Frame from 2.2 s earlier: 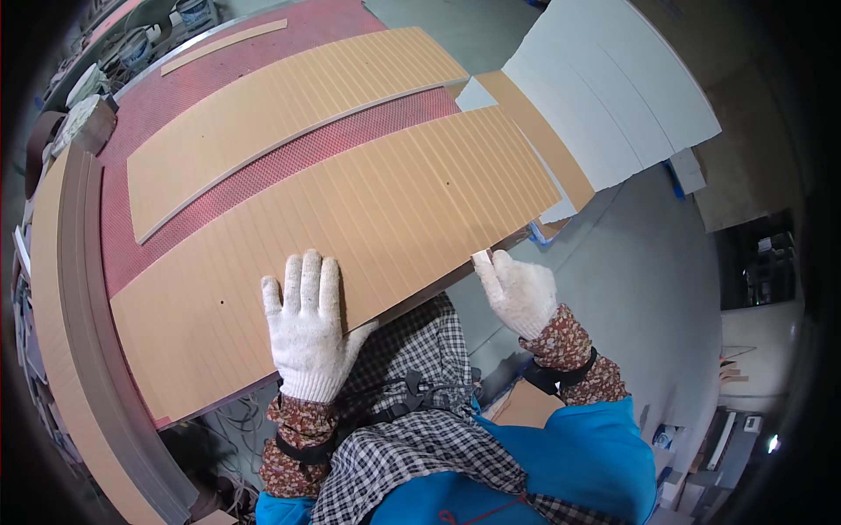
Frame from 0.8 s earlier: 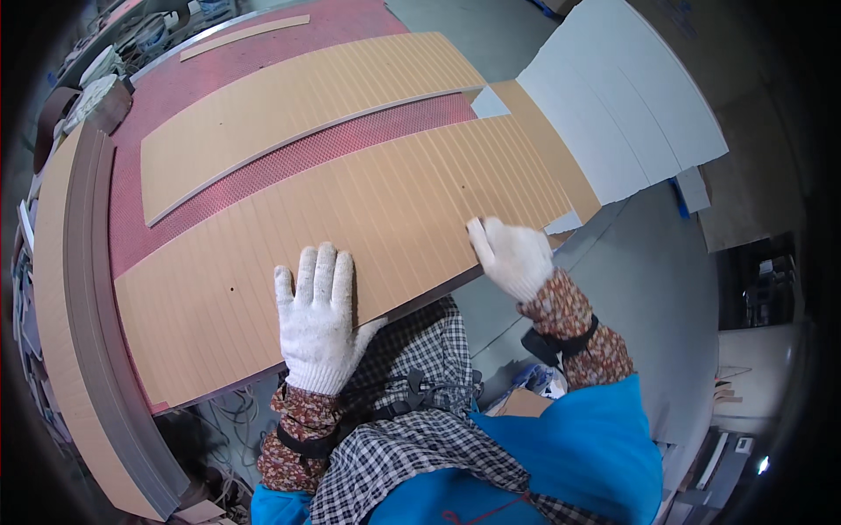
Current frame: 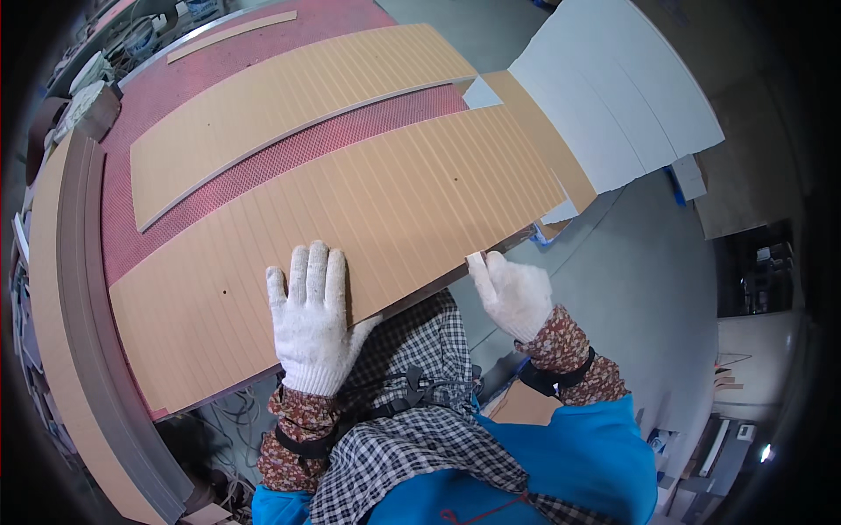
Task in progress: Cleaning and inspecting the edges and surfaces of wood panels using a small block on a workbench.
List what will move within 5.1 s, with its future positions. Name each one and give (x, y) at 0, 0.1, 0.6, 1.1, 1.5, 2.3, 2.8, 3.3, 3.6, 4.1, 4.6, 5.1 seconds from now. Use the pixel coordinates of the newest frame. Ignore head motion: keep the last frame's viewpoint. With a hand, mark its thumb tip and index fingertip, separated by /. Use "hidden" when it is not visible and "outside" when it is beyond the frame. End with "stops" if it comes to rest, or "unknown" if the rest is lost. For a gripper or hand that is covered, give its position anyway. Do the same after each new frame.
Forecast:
small white sanding block: (474, 259) (469, 247) (405, 120) (433, 167) (477, 269) (443, 216) (386, 113) (446, 219) (470, 287) (454, 268) (388, 139) (399, 155)
right hand: (483, 276)/(476, 249) (477, 264)/(474, 243) (406, 122)/(420, 137) (432, 174)/(446, 180) (472, 278)/(489, 282) (443, 227)/(458, 229) (385, 118)/(401, 130) (450, 231)/(459, 228) (474, 297)/(479, 285) (452, 278)/(467, 281) (390, 140)/(407, 155) (399, 159)/(420, 174)

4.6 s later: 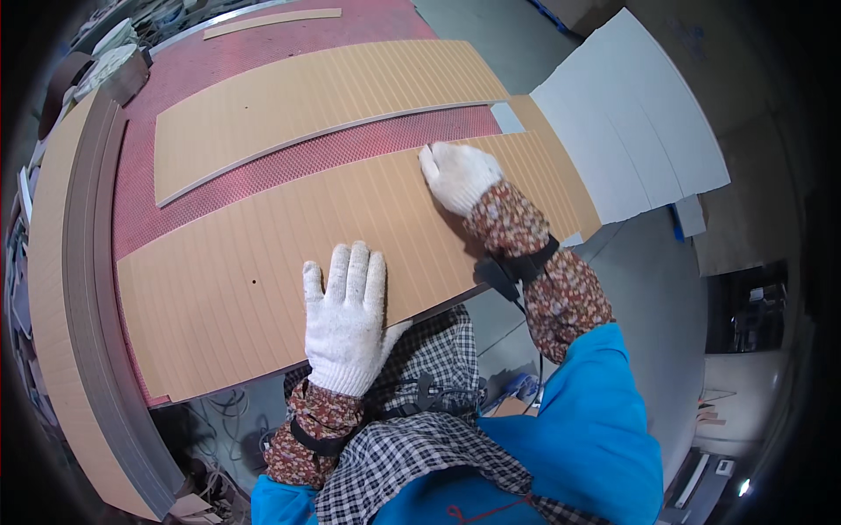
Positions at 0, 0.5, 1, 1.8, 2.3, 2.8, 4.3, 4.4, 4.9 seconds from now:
small white sanding block: (426, 151) (435, 168) (478, 305) (432, 196) (402, 129) (462, 272) (391, 128) (399, 136) (453, 284)
right hand: (428, 152)/(441, 169) (436, 172)/(451, 189) (483, 317)/(478, 299) (437, 205)/(449, 213) (401, 137)/(413, 149) (465, 286)/(469, 278) (391, 135)/(402, 145) (395, 144)/(408, 156) (450, 298)/(464, 298)

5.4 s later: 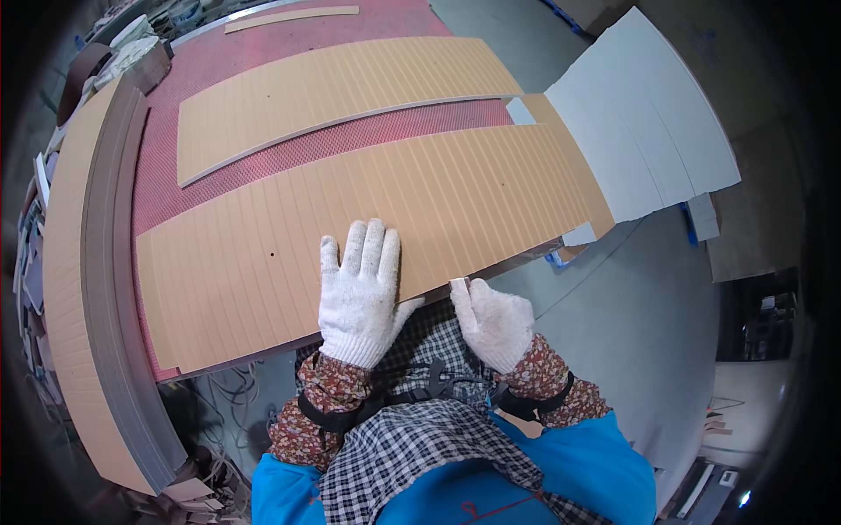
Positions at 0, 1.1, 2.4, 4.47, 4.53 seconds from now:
small white sanding block: (457, 285) (408, 145) (422, 223) (435, 274) (440, 270)
right hand: (463, 301)/(457, 279) (408, 152)/(420, 161) (427, 232)/(436, 235) (434, 290)/(436, 271) (437, 285)/(439, 268)

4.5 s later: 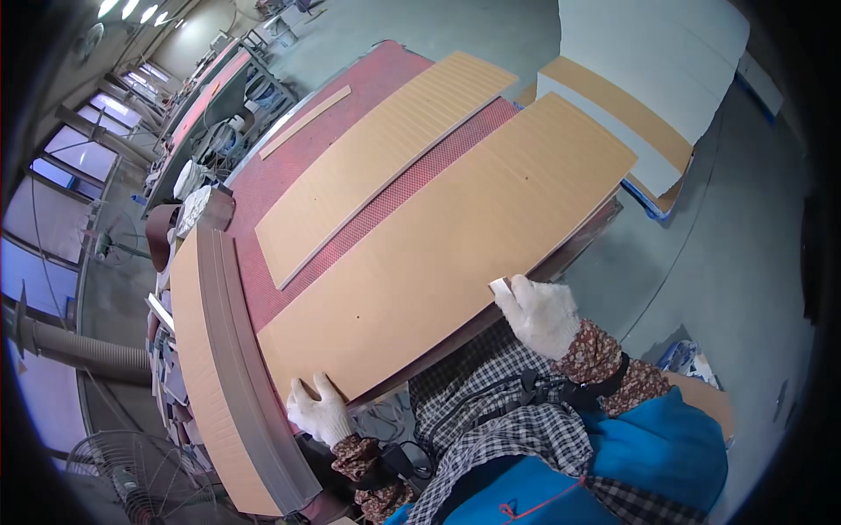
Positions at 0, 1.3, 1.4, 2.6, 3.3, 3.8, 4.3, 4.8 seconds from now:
small white sanding block: (499, 286) (500, 241) (495, 232) (542, 286) (474, 218) (420, 165) (527, 272) (519, 284)
grooved tan wood panel: (452, 244) (477, 235) stops
left hand: (319, 377)/(295, 382) (468, 328)/(414, 287) stops
right hand: (501, 301)/(499, 285) (504, 251)/(522, 255) (497, 241)/(516, 245) (542, 290)/(557, 286) (476, 229)/(487, 223) (425, 177)/(440, 176) (522, 281)/(545, 285) (519, 296)/(533, 290)

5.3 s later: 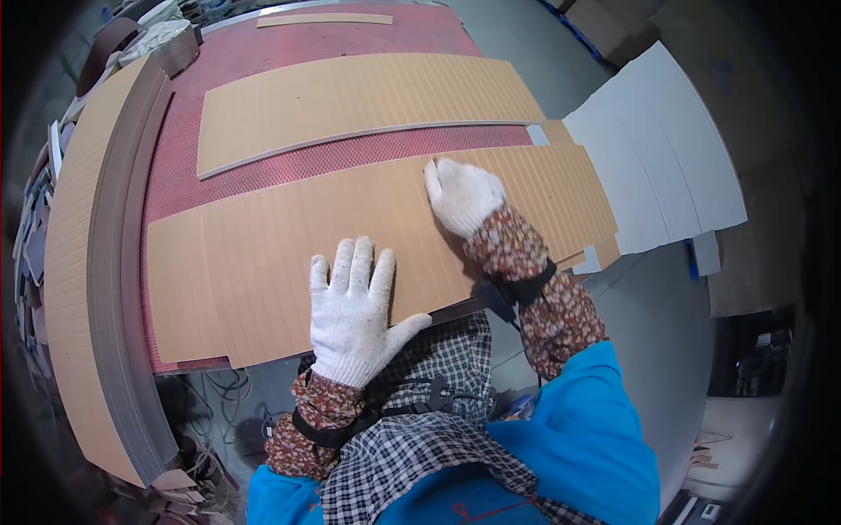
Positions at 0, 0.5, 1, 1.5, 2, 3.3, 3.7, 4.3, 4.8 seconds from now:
small white sanding block: (431, 165) (431, 161) (471, 312) (461, 295) (412, 147) (451, 304) (417, 192) (416, 190) (450, 324)
right hand: (430, 170)/(441, 183) (430, 169)/(441, 181) (472, 317)/(485, 323) (459, 305)/(468, 303) (413, 152)/(425, 165) (447, 314)/(460, 316) (417, 199)/(430, 210) (412, 194)/(427, 209) (447, 331)/(460, 336)

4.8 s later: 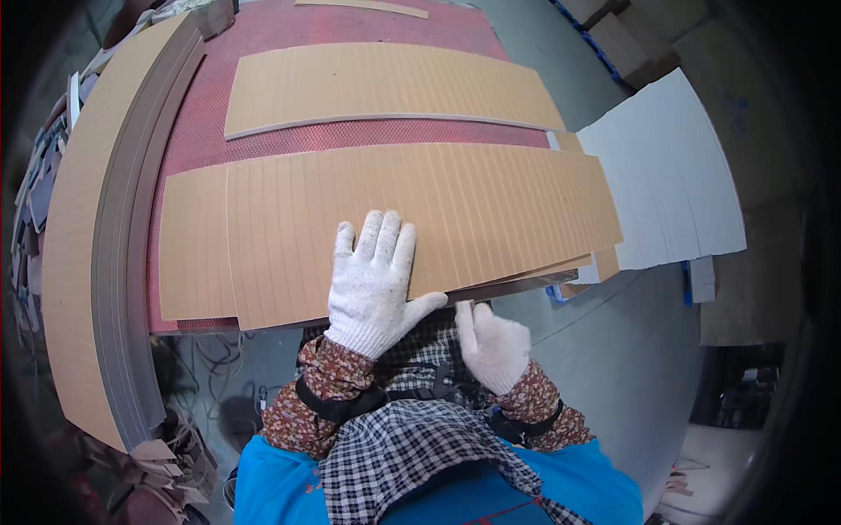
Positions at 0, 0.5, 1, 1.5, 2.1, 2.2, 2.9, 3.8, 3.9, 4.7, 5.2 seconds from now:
small white sanding block: (463, 307) (451, 276) (424, 130) (442, 211) (447, 295) (451, 289) (411, 119) (451, 297) (441, 295) (399, 123) (423, 221)
left hand: (437, 296)/(405, 226) (435, 295)/(400, 224) (441, 298)/(407, 227) (430, 297)/(405, 225) (420, 296)/(393, 228) stops
right hand: (459, 314)/(471, 320) (447, 285)/(461, 290) (424, 134)/(434, 146) (438, 214)/(452, 228) (445, 306)/(450, 295) (446, 301)/(451, 290) (411, 128)/(420, 137) (443, 307)/(458, 318) (437, 304)/(452, 313) (399, 132)/(414, 139) (420, 227)/(437, 242)

